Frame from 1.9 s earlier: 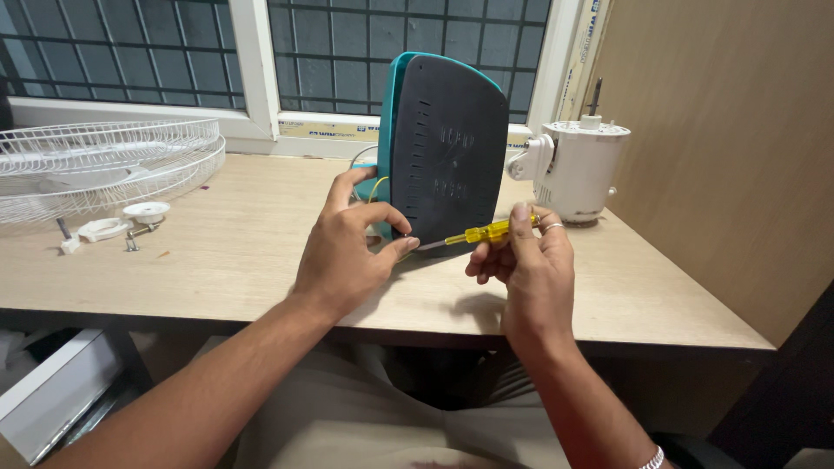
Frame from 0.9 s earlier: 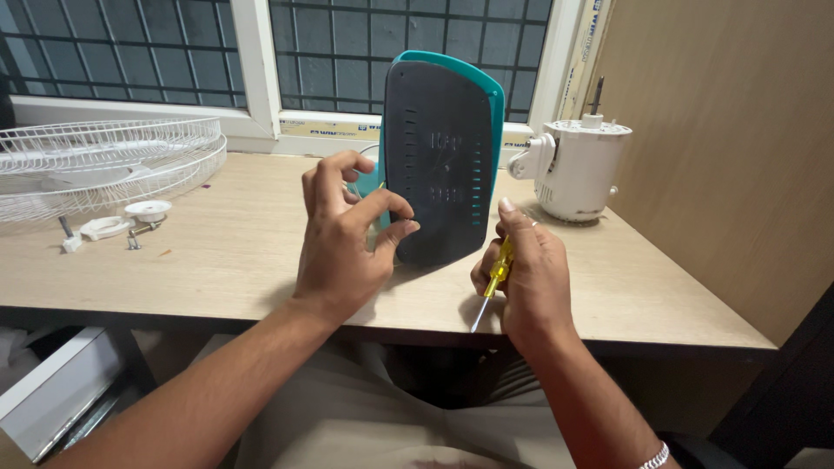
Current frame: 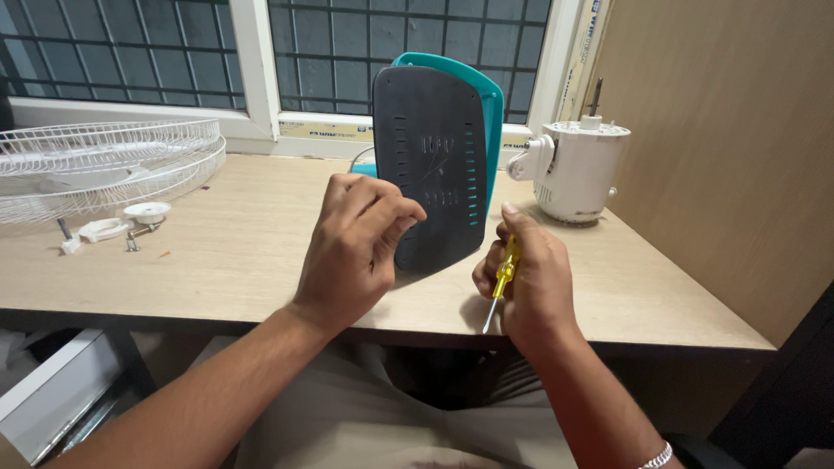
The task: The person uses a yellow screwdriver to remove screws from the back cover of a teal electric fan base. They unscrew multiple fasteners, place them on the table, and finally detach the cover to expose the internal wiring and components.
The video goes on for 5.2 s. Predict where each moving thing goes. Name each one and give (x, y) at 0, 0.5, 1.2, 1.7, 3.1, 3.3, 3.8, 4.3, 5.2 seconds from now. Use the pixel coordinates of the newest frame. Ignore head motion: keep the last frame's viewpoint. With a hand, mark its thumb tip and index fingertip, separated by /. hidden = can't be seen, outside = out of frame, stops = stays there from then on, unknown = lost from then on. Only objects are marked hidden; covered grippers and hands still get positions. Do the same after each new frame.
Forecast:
yellow screwdriver: (502, 278) (513, 310) (494, 255) (490, 257) (456, 267) (454, 268) (452, 266) (458, 264) (438, 246)
black vented cover: (430, 169) (429, 169) (430, 168) (430, 169) (431, 161) (437, 158) (441, 160) (438, 155) (428, 149)
left hand: (414, 219)/(416, 219) (414, 223)/(417, 221) (429, 250)/(431, 243) (430, 257)/(429, 253) (398, 211)/(403, 200) (399, 215)/(404, 202) (401, 221)/(408, 206) (404, 226)/(411, 213) (400, 226)/(404, 213)
right hand: (513, 203)/(504, 228) (494, 216)/(498, 236) (451, 237)/(447, 242) (446, 244)/(442, 248) (402, 270)/(402, 257) (410, 276)/(412, 263) (413, 269)/(414, 263) (417, 264)/(418, 251) (405, 247)/(408, 245)

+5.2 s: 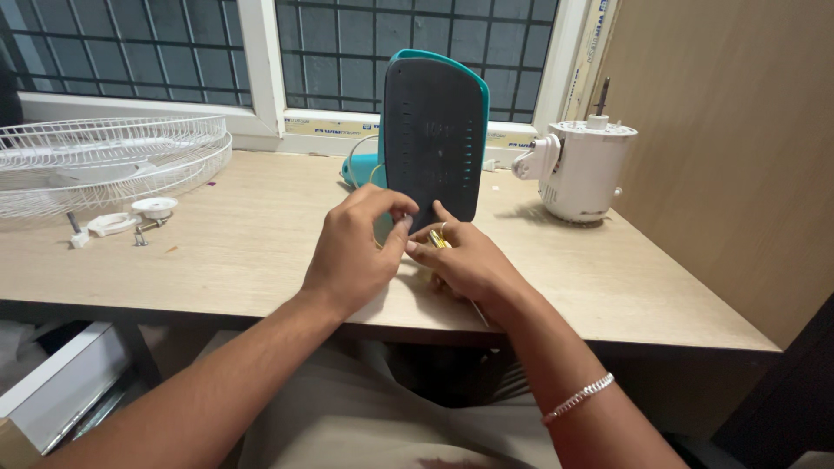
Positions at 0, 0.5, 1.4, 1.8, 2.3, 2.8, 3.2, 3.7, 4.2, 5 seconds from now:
yellow screwdriver: (443, 245) (409, 229) (292, 244) (297, 245) (299, 242) (304, 241) (332, 246) hidden hidden (467, 203)
black vented cover: (434, 147) (431, 143) (432, 145) (432, 145) (432, 145) (432, 145) (432, 145) (432, 146) (431, 148) (399, 144)
teal fan base: (433, 139) (428, 138) (428, 138) (428, 138) (428, 138) (428, 138) (428, 138) (433, 138) (434, 140) (406, 134)
left hand: (405, 224)/(409, 211) (389, 216)/(386, 208) (107, 235)/(99, 228) (129, 242)/(122, 237) (129, 242)/(129, 233) (119, 238)/(106, 212) (302, 187)/(287, 186) (421, 185)/(384, 171) (400, 194)/(387, 193) (348, 178)/(337, 182)
right hand: (410, 245)/(413, 243) (381, 237)/(393, 242) (276, 258)/(288, 249) (280, 260)/(291, 250) (284, 262)/(294, 251) (287, 259)/(305, 246) (316, 260)/(330, 254) (474, 183)/(500, 195) (470, 201)/(476, 203) (445, 216)/(455, 200)

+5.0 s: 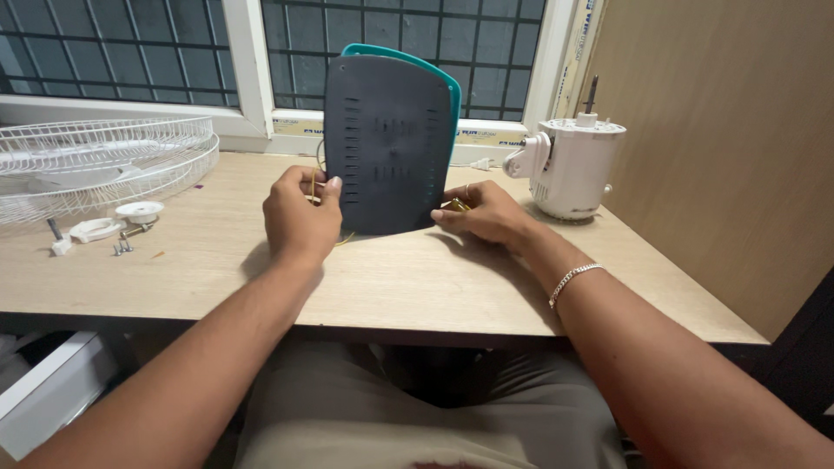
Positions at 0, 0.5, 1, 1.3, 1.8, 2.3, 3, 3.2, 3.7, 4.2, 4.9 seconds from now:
yellow screwdriver: (457, 205) (458, 203) (451, 204) (434, 206) (448, 209) (462, 211) (448, 192) (440, 195) (460, 217) (475, 233) (485, 231)
black vented cover: (388, 146) (392, 145) (374, 148) (351, 151) (355, 142) (365, 139) (388, 127) (398, 126) (435, 154) (441, 189) (469, 187)
teal fan base: (395, 135) (397, 136) (375, 138) (352, 139) (358, 134) (280, 129) (326, 139) stops
left hand: (336, 181)/(326, 185) (342, 177)/(329, 173) (335, 173)/(311, 174) (310, 173)/(286, 179) (322, 169)/(291, 165) (343, 150)/(318, 155) (389, 177)/(372, 169) (407, 189)/(388, 168) (423, 212)/(416, 198) (410, 214)/(402, 208) (392, 211)/(387, 203)
right hand: (435, 218)/(445, 201) (434, 211)/(444, 202) (428, 210)/(426, 194) (410, 211)/(409, 189) (426, 193)/(416, 189) (450, 173)/(440, 177) (403, 226)/(419, 146) (398, 236)/(418, 150) (446, 169)/(443, 172) (476, 188)/(467, 201) (477, 187)/(478, 194)

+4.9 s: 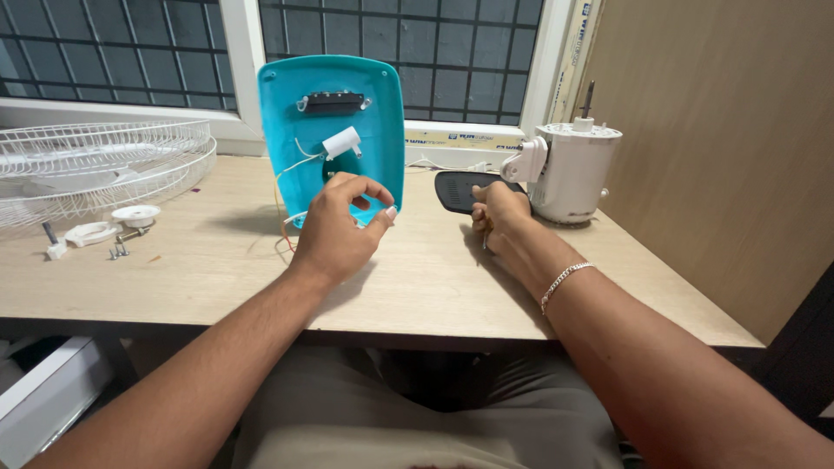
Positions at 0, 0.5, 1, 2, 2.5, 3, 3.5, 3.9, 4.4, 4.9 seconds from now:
yellow screwdriver: (485, 234) (473, 218) (470, 221) (445, 188) (407, 199) (393, 224) (390, 227) (408, 208) (420, 193) (458, 184)
teal fan base: (332, 139) (332, 139) (335, 143) (347, 142) (343, 139) (340, 138) (348, 139) (344, 141) (315, 125) (260, 125)
white power cord: (294, 218) (294, 218) (294, 218) (294, 218) (350, 210) (347, 210) (352, 213) (372, 205) (375, 188) (391, 187)
left hand: (392, 214)/(387, 205) (306, 185)/(279, 166) (324, 226)/(267, 195) (309, 190)/(306, 196) (249, 162)/(281, 189) (311, 195)/(311, 205) (323, 236)/(319, 218) (346, 232)/(327, 215) (323, 193)/(299, 190) (328, 206)/(313, 200)
right hand: (477, 191)/(478, 197) (455, 192)/(457, 207) (448, 187)/(448, 202) (428, 174)/(426, 199) (405, 213)/(389, 217) (383, 235)/(383, 222) (380, 239)/(385, 221) (388, 215)/(396, 207) (395, 195)/(397, 197) (429, 171)/(442, 189)

